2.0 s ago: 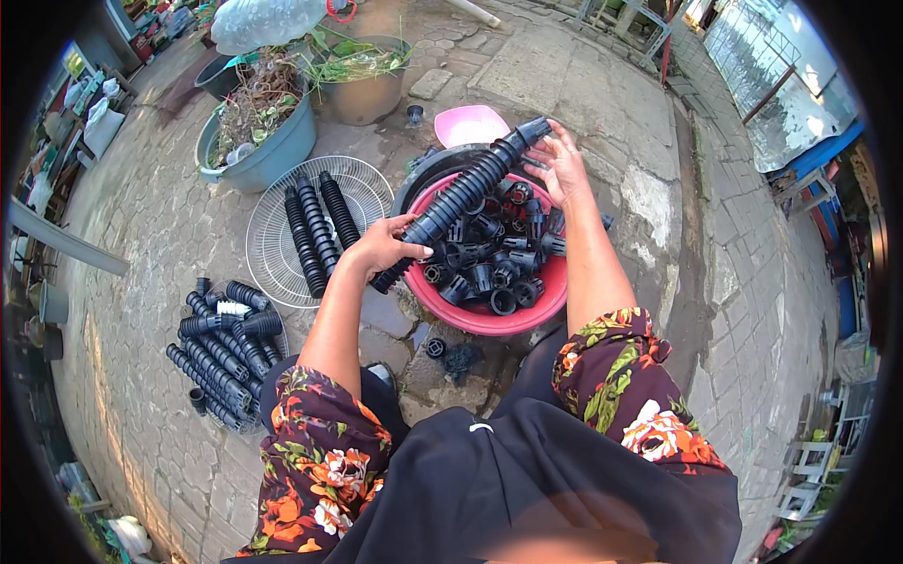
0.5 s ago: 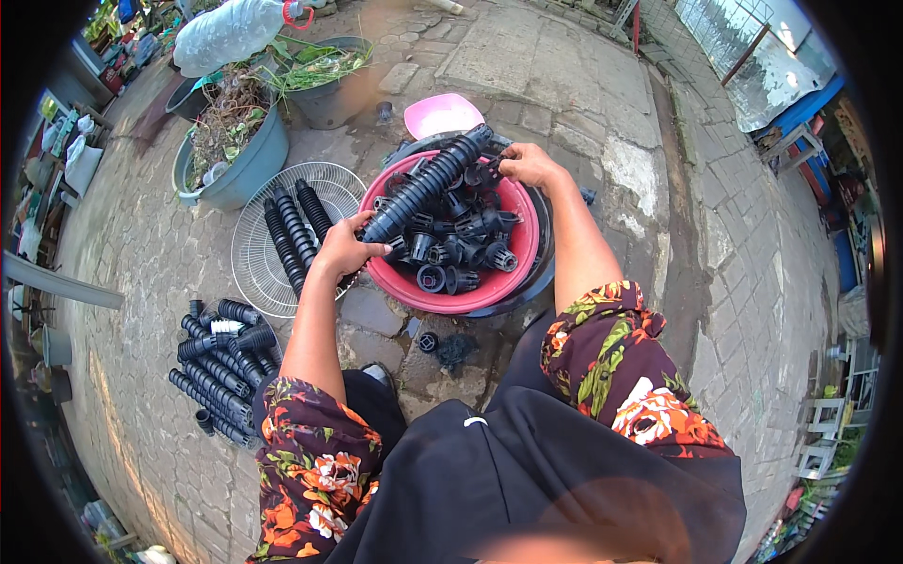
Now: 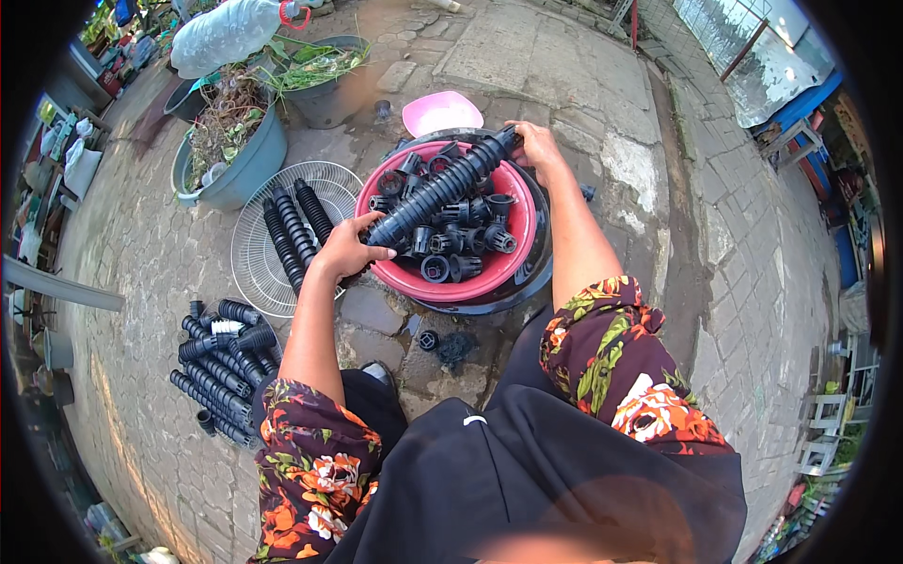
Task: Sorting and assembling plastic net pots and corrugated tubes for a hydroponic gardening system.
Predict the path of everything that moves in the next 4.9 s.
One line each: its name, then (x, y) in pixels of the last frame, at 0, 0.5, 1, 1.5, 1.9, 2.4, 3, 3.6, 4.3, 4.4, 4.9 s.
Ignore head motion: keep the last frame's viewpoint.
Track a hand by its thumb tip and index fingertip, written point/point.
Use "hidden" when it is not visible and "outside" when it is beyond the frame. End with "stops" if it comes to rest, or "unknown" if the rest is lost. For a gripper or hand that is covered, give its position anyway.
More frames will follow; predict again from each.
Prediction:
long stack of black net pots: (435, 196) (412, 185) (411, 183) (425, 191) (420, 177) (416, 181) (427, 186) (433, 193) (258, 179) (247, 202) (279, 261)
round pink plastic basket: (446, 221) (438, 214) (444, 216) (456, 223) (456, 223) (476, 232) (485, 205) stops
black net pot: hidden hidden hidden (513, 120) (486, 111) hidden hidden hidden hidden hidden hidden
black net pot: hidden hidden hidden hidden hidden hidden (519, 143) (511, 119) hidden hidden hidden
left hand: (390, 258)/(380, 216) (387, 246)/(369, 208) (383, 248)/(366, 211) (386, 256)/(374, 216) (385, 250)/(370, 211) (385, 247)/(368, 208) (391, 251)/(377, 213) (392, 261)/(379, 221) (272, 225)/(265, 219) (271, 238)/(267, 236) (297, 275)/(295, 279)
right hand: (521, 126)/(509, 124) (463, 194)/(454, 183) (460, 209)/(451, 189) (512, 119)/(517, 117) (503, 110)/(499, 109) (500, 222)/(493, 211) (518, 131)/(523, 145) (524, 112)/(525, 109) (386, 174)/(386, 175) (381, 196)/(381, 201) (383, 235)/(385, 241)

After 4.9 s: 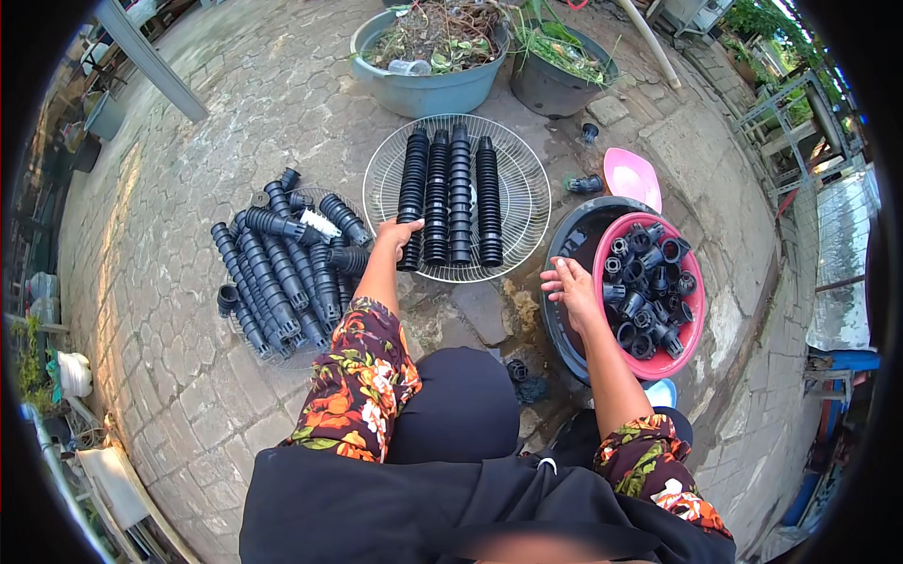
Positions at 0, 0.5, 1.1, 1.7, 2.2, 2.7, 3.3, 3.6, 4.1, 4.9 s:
long stack of black net pots: (413, 195) (427, 180) (541, 222) (541, 246) (509, 281) (507, 274) (425, 237) (435, 216) (412, 203) (425, 196)
left hand: (425, 221)/(416, 222) (429, 225)/(416, 217) (479, 267)/(488, 240) (539, 252)/(517, 237) (541, 278)/(543, 217) (525, 275)/(534, 221) (433, 193)/(397, 176) (440, 203)/(430, 195) (423, 216)/(403, 189) (443, 220)/(421, 196)
right hand: (557, 258)/(548, 262) (543, 259)/(536, 261) (601, 180)/(608, 178) (599, 206)/(603, 210) (566, 224)/(573, 226) (578, 218)/(585, 217) (486, 307)/(499, 268) (447, 285)/(443, 243) (428, 271)/(415, 239) (458, 271)/(444, 250)

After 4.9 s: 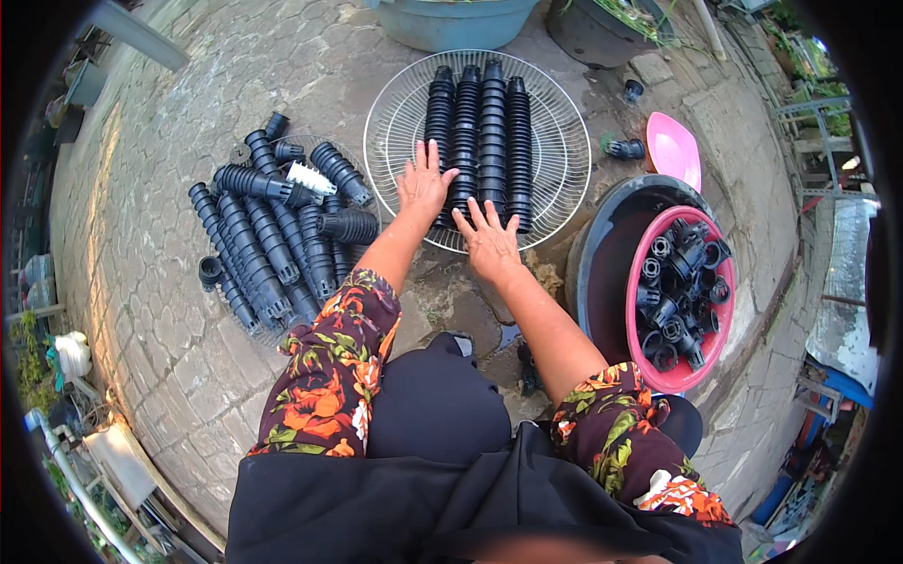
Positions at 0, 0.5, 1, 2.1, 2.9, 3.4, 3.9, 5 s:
short stack of black net pots: hidden hidden hidden (715, 299) (705, 294) (726, 283) (715, 264) (683, 230)
round pink plastic basket: (679, 298) (679, 298) (679, 298) (679, 298) (679, 298) (679, 298) (679, 298) (672, 331)
left hand: (458, 173)/(431, 142) (558, 177)/(528, 152) (678, 261)/(654, 217) (729, 293)/(722, 287) (726, 304)/(705, 282) (745, 294)/(731, 272) (737, 253)/(711, 257) (695, 207)/(678, 231)
right hand: (473, 236)/(457, 210) (584, 241)/(590, 216) (666, 307)/(674, 288) (751, 279)/(734, 274) (758, 275)/(731, 253) (754, 277)/(758, 252) (731, 267)/(732, 242) (683, 259)/(681, 263)

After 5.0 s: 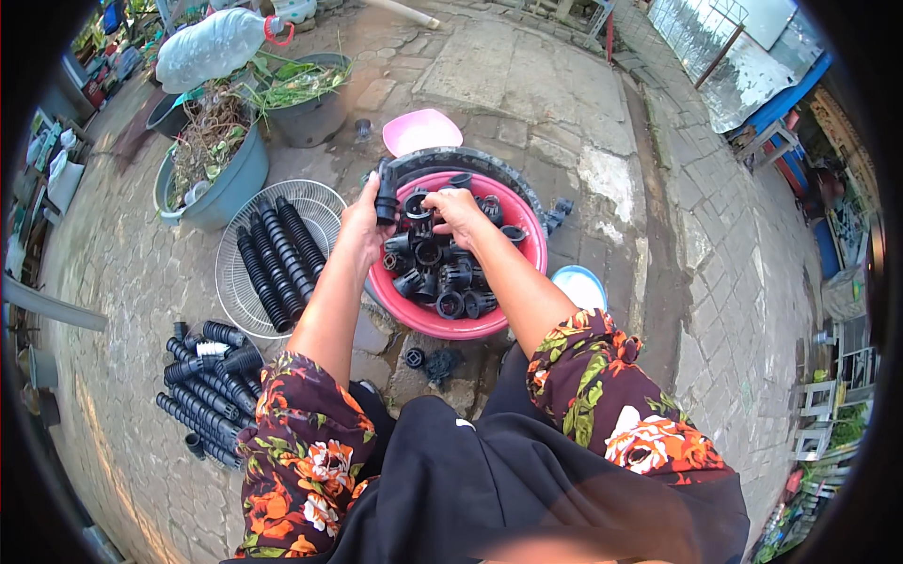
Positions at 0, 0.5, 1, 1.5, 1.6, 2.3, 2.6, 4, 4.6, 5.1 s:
short stack of black net pots: (385, 195) (304, 222) (239, 276) (248, 270) (247, 270) (241, 268) (248, 266) (241, 267) (247, 261) (344, 196)
round pink plastic basket: (456, 255) (428, 243) stops
black net pot: (418, 206) (401, 194) (281, 257) (253, 253) (251, 255) hidden hidden hidden hidden hidden
left hand: (371, 176)/(387, 198) (280, 203)/(303, 221) (223, 258)/(235, 264) (213, 252)/(239, 262) (209, 252)/(241, 262) (190, 283)/(230, 268) (195, 281)/(232, 265) (216, 271)/(230, 268) (223, 255)/(238, 256) (320, 176)/(328, 189)
right hand: (420, 206)/(425, 209) (415, 161)/(392, 185) (271, 236)/(277, 240) (247, 237)/(251, 220) (237, 248)/(241, 228) (225, 270)/(234, 238) (229, 267)/(238, 236) (220, 274)/(233, 243) (227, 264)/(241, 235) (373, 158)/(386, 168)

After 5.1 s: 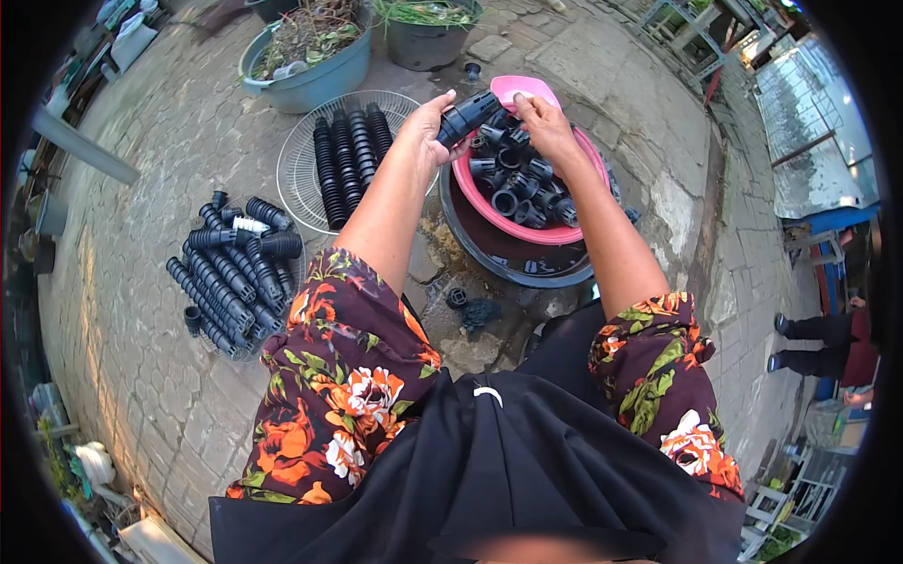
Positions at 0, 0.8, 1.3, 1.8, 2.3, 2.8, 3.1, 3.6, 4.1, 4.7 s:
short stack of black net pots: (467, 118) (482, 141) (485, 136) (477, 128) (497, 156) (489, 141) (484, 147) (489, 137) stops
round pink plastic basket: (529, 172) (527, 182) (534, 180) (532, 184) (527, 189) (517, 197) (517, 198) (517, 198) (515, 203) (558, 200)
black net pot: hidden hidden hidden hidden hidden (506, 210) (530, 152) (514, 128) hidden hidden
left hand: (452, 89)/(453, 105) (474, 111)/(472, 126) (466, 113)/(467, 128) (458, 106)/(462, 120) (477, 123)/(478, 136) (466, 112)/(470, 127) (459, 120)/(463, 133) (462, 118)/(461, 127) stops
right hand: (514, 95)/(513, 111) (511, 194)/(509, 177) (511, 119)/(508, 113) (518, 230)/(521, 213) (524, 161)/(516, 141) (525, 216)/(518, 208) (523, 168)/(534, 169) (524, 131)/(524, 117) (521, 198)/(519, 171) (532, 119)/(526, 117)

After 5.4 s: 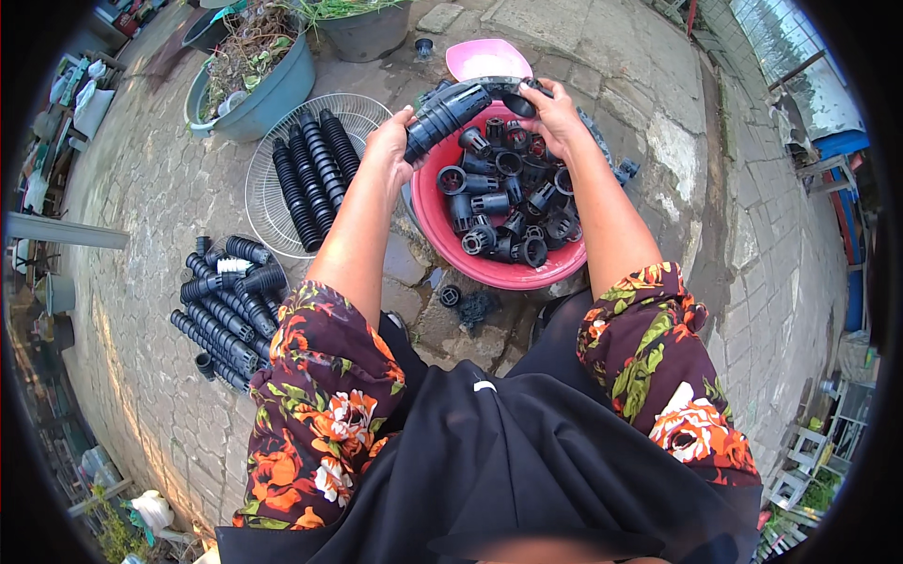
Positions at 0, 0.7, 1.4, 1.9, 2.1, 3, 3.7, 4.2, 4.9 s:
short stack of black net pots: (446, 120) (477, 136) (488, 142) (489, 167) (488, 161) (468, 150) (474, 167) (459, 162) (475, 161)
round pink plastic basket: (504, 197) (504, 197) (524, 186) (516, 180) (516, 180) (507, 163) (500, 146) (500, 147) (518, 159)
black net pot: (521, 100) (496, 91) hidden hidden hidden hidden hidden hidden hidden
black net pot: hidden hidden (569, 186) (521, 122) (523, 116) hidden hidden hidden hidden
left hand: (409, 106)/(415, 117) (493, 128)/(482, 134) (506, 121)/(499, 124) (520, 144)/(507, 141) (520, 137)/(505, 127) (493, 121)/(481, 132) (502, 170)/(473, 141) (487, 147)/(464, 130) (499, 135)/(476, 128)
right hand: (515, 95)/(527, 94) (501, 84)/(497, 81) (572, 181)/(582, 169) (526, 111)/(546, 114) (529, 106)/(542, 109) (520, 195)/(519, 181) (523, 131)/(502, 78) (544, 189)/(538, 183) (545, 90)/(536, 87)

